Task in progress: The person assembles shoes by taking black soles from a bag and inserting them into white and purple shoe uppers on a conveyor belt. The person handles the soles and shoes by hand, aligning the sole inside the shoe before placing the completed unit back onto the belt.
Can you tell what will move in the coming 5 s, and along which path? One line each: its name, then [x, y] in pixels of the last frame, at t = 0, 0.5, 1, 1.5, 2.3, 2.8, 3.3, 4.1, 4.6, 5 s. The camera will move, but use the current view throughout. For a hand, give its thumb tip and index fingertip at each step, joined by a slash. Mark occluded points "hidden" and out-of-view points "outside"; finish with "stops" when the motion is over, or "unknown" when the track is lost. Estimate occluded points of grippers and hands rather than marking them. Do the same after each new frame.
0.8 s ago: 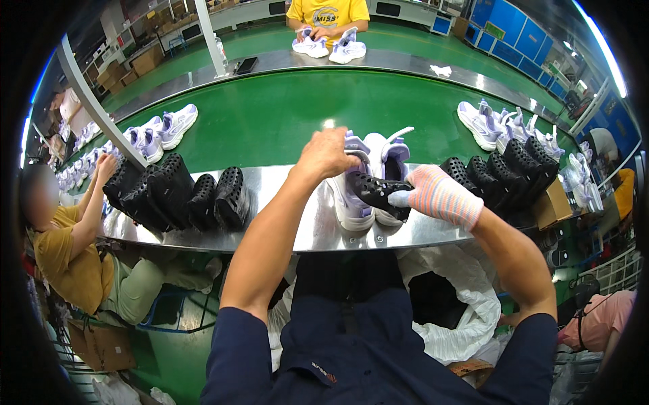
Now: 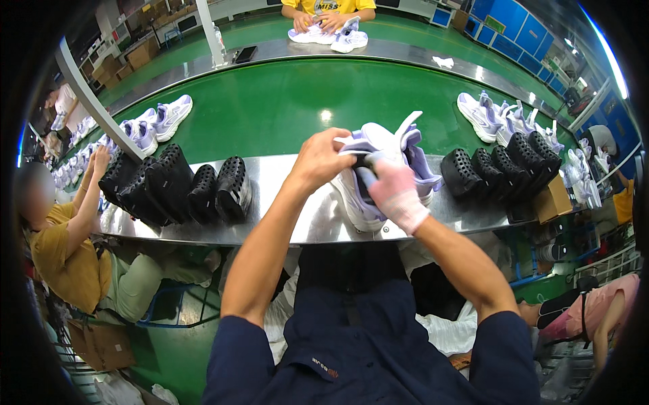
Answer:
white and purple sneaker: [358, 194] [354, 182] [352, 181] [331, 170] [283, 114] stops
white and purple sneaker: [412, 162] [412, 162] [412, 162] [384, 168] [319, 113] stops
black perforated shoe insert: [365, 174] [359, 170] [355, 170] [335, 169] [281, 106] stops
white and purple sneaker: [477, 116] [477, 116] [477, 116] [477, 116] [477, 116] [477, 116] [457, 110] [359, 182] [383, 178] [382, 180]
white and purple sneaker: [501, 120] [501, 120] [501, 120] [501, 120] [501, 120] [501, 120] [477, 121] [411, 170] [413, 177] [413, 177]
black perforated shoe insert: hidden hidden hidden hidden hidden hidden hidden [555, 147] [551, 155] [494, 208]
left hand: [352, 160]/[341, 133] [347, 182]/[335, 163] [354, 181]/[336, 168] [380, 219]/[371, 193] [367, 181]/[366, 163] [372, 196]/[368, 177] [372, 197]/[369, 177] [339, 185]/[323, 166] [376, 195]/[382, 186] [464, 240]/[464, 190]
right hand: [368, 171]/[372, 164] [370, 171]/[375, 165] [390, 162]/[404, 152] [391, 191]/[399, 185] [381, 191]/[392, 176] [490, 123]/[493, 123] [468, 113]/[471, 111] [406, 173]/[405, 162] [534, 166]/[545, 164] [493, 231]/[499, 200]

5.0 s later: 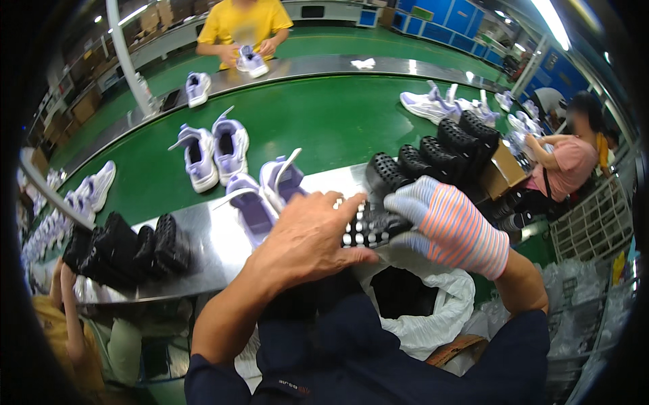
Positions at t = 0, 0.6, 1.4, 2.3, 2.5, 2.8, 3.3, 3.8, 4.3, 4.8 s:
white and purple sneaker: [251, 206] [251, 206] [251, 206] [251, 206] [251, 206] [251, 206] [251, 206] [251, 206] [293, 216] [293, 221]
white and purple sneaker: [284, 185] [302, 218] [334, 201] [318, 192] stops
black perforated shoe insert: [373, 225] [322, 219] [333, 192] [321, 187] stops
black perforated shoe insert: hidden hidden hidden [63, 262] [63, 262] [67, 258] [242, 282] [278, 273] [297, 203] hidden
left hand: [370, 257]/[359, 202] [288, 179]/[273, 163] [328, 200]/[303, 174] [240, 220]/[227, 202] [96, 253]/[84, 248] [82, 261]/[67, 262] [276, 300]/[228, 246] [255, 206]/[265, 213] [281, 183]/[278, 187] [276, 192]/[270, 195]
right hand: [399, 242]/[394, 207] [337, 214]/[369, 212] [346, 199]/[355, 191] [333, 189]/[345, 180] [351, 192]/[354, 186] [324, 217]/[324, 208] [292, 287]/[274, 279] [310, 283]/[318, 254] [306, 206]/[320, 195] [292, 207]/[289, 202]

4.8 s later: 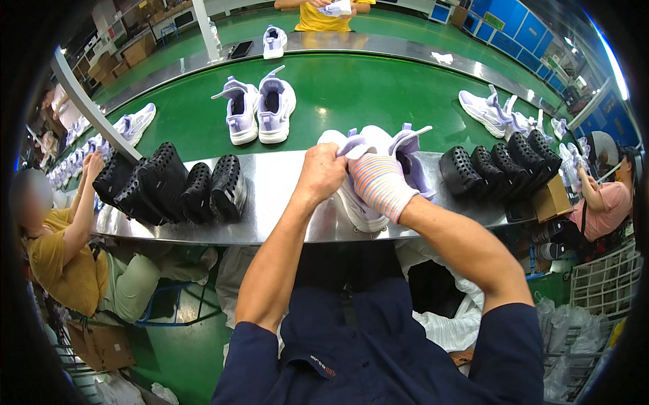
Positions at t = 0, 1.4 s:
white and purple sneaker: [357, 190] [342, 168]
white and purple sneaker: [409, 165] [387, 170]
black perforated shoe insert: [406, 162] [380, 165]
left hand: [347, 158]/[340, 159] [390, 219]/[384, 189]
right hand: [360, 176]/[357, 170] [406, 172]/[401, 177]

